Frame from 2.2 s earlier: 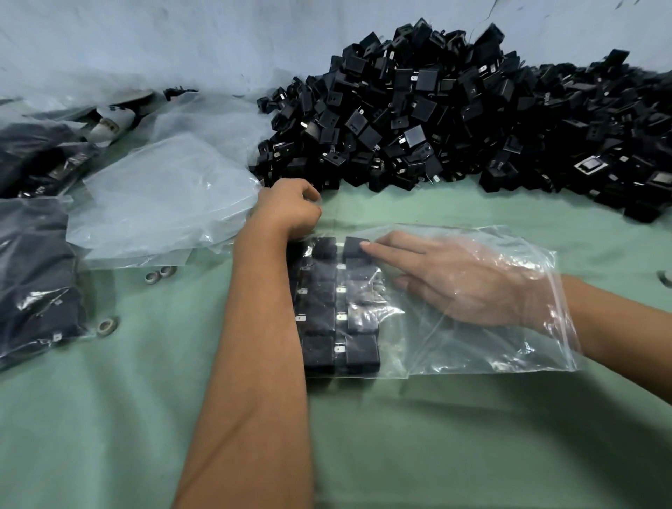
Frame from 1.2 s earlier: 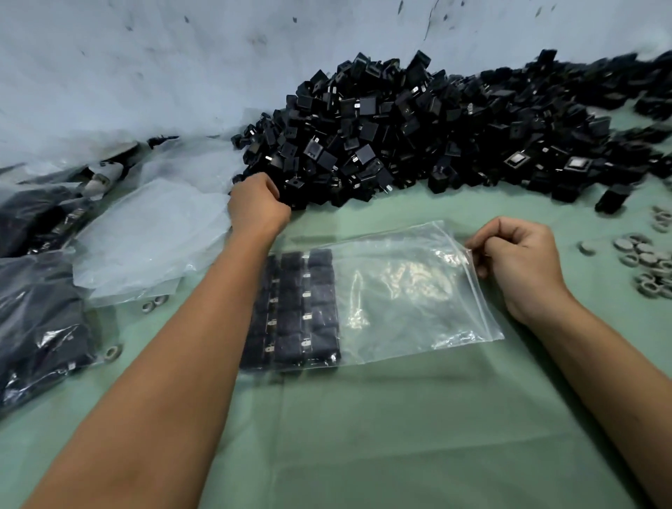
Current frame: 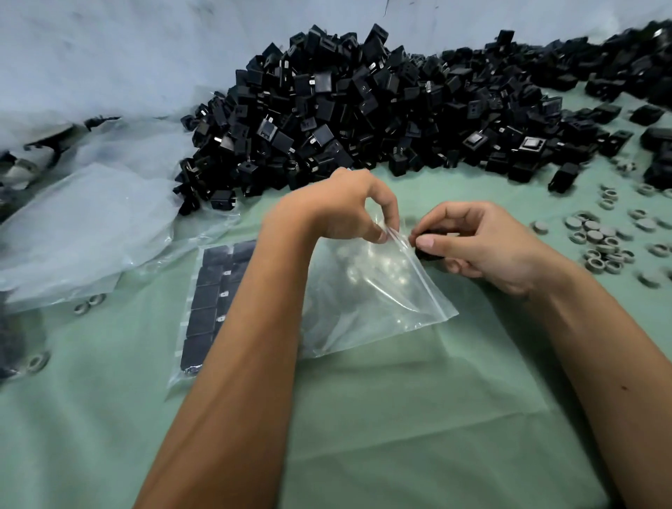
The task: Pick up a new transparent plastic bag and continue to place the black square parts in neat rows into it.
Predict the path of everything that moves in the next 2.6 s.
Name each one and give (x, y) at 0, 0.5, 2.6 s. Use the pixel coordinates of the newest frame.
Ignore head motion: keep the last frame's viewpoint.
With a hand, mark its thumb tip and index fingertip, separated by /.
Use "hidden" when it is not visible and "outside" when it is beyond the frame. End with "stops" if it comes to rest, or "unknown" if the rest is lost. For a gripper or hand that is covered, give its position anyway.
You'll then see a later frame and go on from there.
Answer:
black square plug adapter: (428, 247) (367, 278) (313, 329)
left hand: (390, 240)/(403, 234) (387, 222)/(394, 210) (377, 221)/(384, 208)
right hand: (421, 244)/(418, 237) (379, 293)/(376, 287) (371, 282)/(362, 282)

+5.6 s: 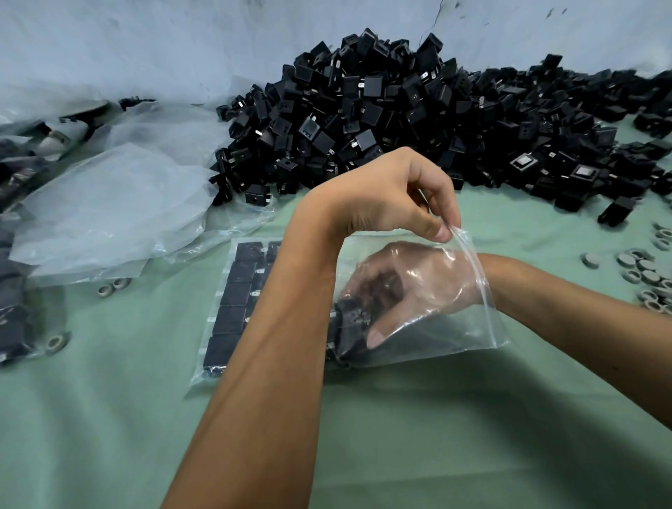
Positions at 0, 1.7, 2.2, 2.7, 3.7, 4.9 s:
black square plug adapter: hidden (414, 281) (352, 285) (348, 289) stops
black square plug adapter: hidden hidden hidden hidden (381, 176) (460, 227)
left hand: (437, 240)/(444, 230) (412, 235)/(419, 220) (432, 237)/(439, 223) (430, 238)/(438, 225) (413, 269)/(419, 259) (414, 253)/(422, 244)
right hand: (378, 335)/(347, 303) (418, 280)/(403, 281) (352, 277)/(353, 275) (362, 286)/(352, 277) (376, 189)/(366, 177) (452, 238)/(444, 224)

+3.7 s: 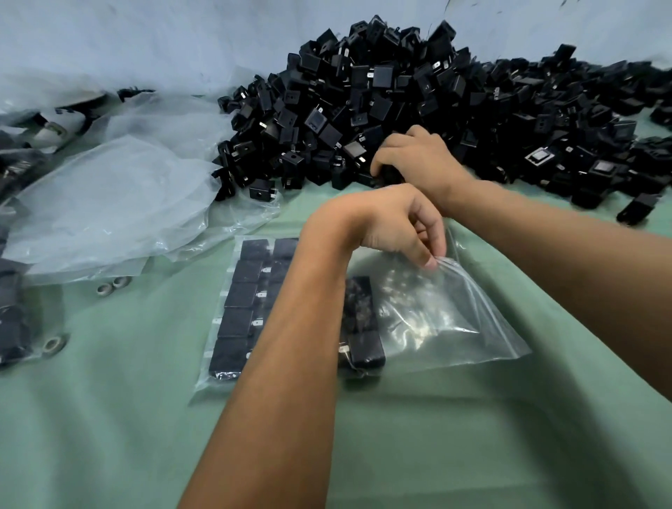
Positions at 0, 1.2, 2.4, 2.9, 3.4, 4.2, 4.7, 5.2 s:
black square plug adapter: (391, 171) (476, 224) (377, 258) (356, 265) stops
black square plug adapter: hidden hidden hidden hidden (465, 183) (456, 192) (491, 257) (419, 274)
left hand: (426, 268)/(432, 259) (428, 252)/(436, 243) (442, 235)/(454, 223) (447, 233)/(459, 221) (442, 235)/(453, 223) (438, 249)/(443, 237) (445, 238)/(449, 225) (420, 211)/(418, 201)
right hand: (385, 184)/(375, 172) (468, 236)/(459, 222) (395, 265)/(391, 271) (364, 267)/(366, 282) (393, 267)/(382, 270) (459, 203)/(452, 164) (496, 277)/(470, 258) (418, 286)/(412, 266)

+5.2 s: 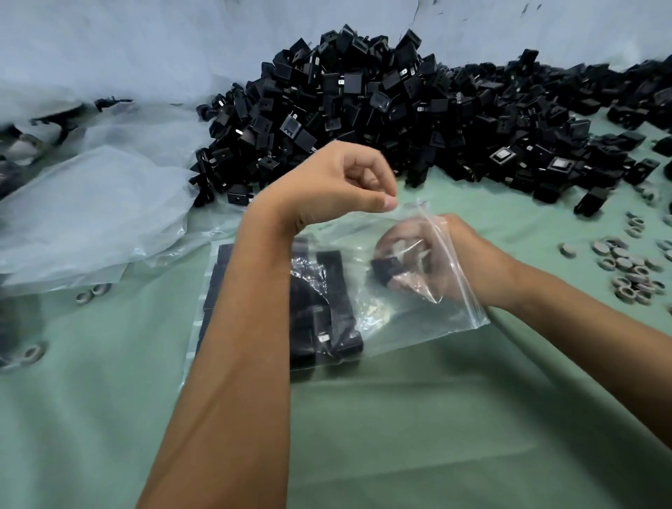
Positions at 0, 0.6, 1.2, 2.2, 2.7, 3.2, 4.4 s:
black square plug adapter: (386, 269) (360, 250) (346, 249) (328, 244) stops
left hand: (387, 210)/(385, 200) (327, 231)/(327, 225) (325, 232)/(335, 228) (329, 218)/(343, 226) (325, 239)/(328, 234) (324, 239)/(328, 234) (317, 229)/(330, 233)
right hand: (388, 281)/(382, 262) (369, 260)/(360, 252) (363, 268)/(356, 238) (363, 272)/(349, 237) unknown

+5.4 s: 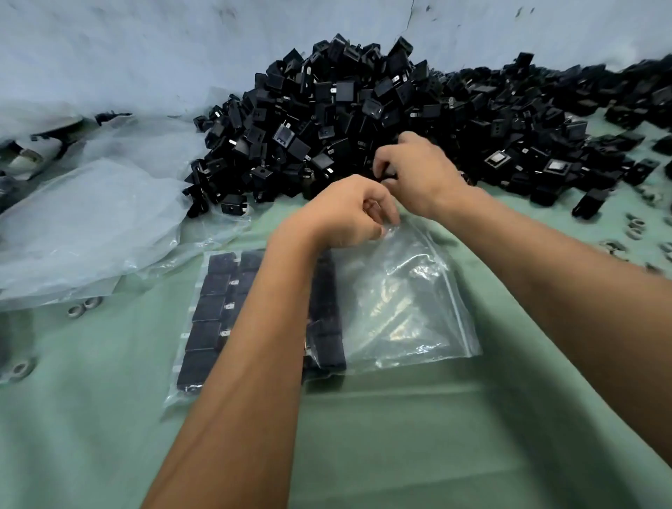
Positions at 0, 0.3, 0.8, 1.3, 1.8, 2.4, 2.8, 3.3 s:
black square plug adapter: (388, 170) (462, 219) (426, 278) (383, 314) (366, 340) (369, 343) stops
left hand: (374, 234)/(395, 226) (416, 230)/(455, 234) (403, 247)/(412, 237) (401, 239)/(413, 228) (401, 236)/(411, 223) (403, 237)/(412, 225) (400, 239)/(411, 228) (395, 250)/(405, 241)
right hand: (381, 184)/(378, 176) (459, 215)/(448, 216) (424, 294)/(403, 281) (383, 296)/(403, 299) (362, 324)/(361, 317) (367, 337)/(357, 324) (365, 341)/(376, 325) (421, 234)/(420, 232)

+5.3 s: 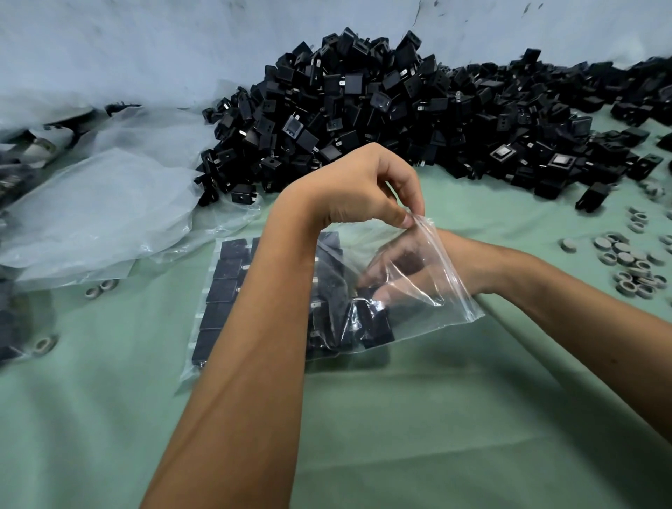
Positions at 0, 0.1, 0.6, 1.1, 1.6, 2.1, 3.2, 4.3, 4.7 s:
black square plug adapter: hidden hidden hidden hidden hidden (419, 184) (372, 273) stops
left hand: (398, 226)/(410, 218) (399, 225)/(411, 217) (403, 224)/(414, 217) (405, 226)/(415, 217) (393, 241)/(400, 231) (388, 241)/(397, 232) (400, 227)/(408, 217) (336, 217)/(344, 211) (229, 186)/(228, 177)
right hand: (372, 285)/(366, 279) (373, 284)/(365, 279) (400, 283)/(380, 265) (396, 284)/(374, 275) (399, 179)/(386, 138) (407, 197)/(411, 181) (385, 257)/(382, 263) (352, 154)/(334, 160) (240, 198)/(237, 182)

